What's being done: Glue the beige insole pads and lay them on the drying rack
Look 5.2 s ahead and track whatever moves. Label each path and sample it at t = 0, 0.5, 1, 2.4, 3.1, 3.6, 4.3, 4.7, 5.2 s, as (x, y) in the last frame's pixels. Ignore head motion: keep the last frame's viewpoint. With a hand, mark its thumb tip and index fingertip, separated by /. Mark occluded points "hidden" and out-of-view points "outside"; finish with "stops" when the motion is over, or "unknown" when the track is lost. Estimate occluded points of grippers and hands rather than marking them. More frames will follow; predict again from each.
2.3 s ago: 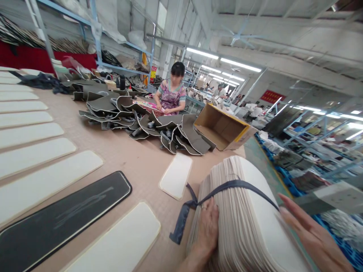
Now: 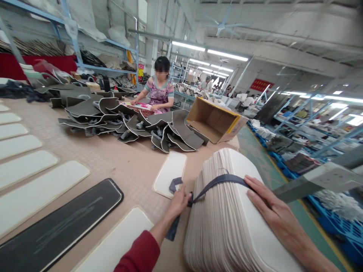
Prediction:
stack of beige insole pads: (231, 212) (231, 212) (231, 212) (231, 212) (239, 213) (221, 208) stops
dark blue fabric strap: (207, 187) (208, 188) hidden (209, 189) (245, 184) (231, 181) (205, 175) (205, 172) (226, 173)
left hand: (190, 197)/(186, 187) (190, 203)/(187, 206) unknown
right hand: (249, 192)/(244, 180) (253, 194)/(248, 181) (252, 193)/(246, 180) (256, 197)/(250, 183) (295, 208)/(282, 197) (248, 187)/(246, 178) (213, 179)/(209, 171) stops

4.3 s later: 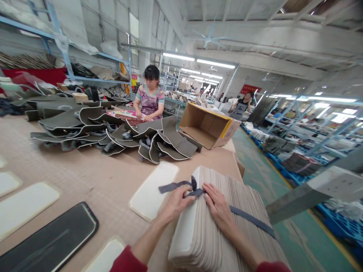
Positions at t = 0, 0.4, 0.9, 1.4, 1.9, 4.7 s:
dark blue fabric strap: (197, 192) (194, 191) (208, 216) (212, 204) (253, 188) hidden
left hand: (197, 202)/(195, 197) (182, 182)/(186, 190) (124, 128)/(132, 150) (163, 180)/(160, 178) (207, 219)/(194, 196) unknown
right hand: (207, 196)/(202, 186) (207, 195)/(203, 186) (207, 196)/(201, 188) (210, 194)/(209, 195) (312, 180)/(292, 182) unknown

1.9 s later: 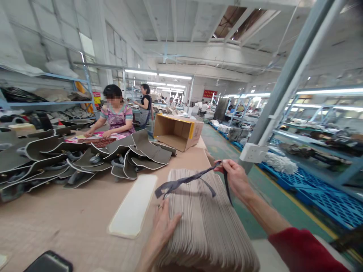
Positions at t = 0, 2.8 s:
dark blue fabric strap: (199, 175) (259, 144)
left hand: (178, 212)/(167, 198) (288, 157)/(292, 174)

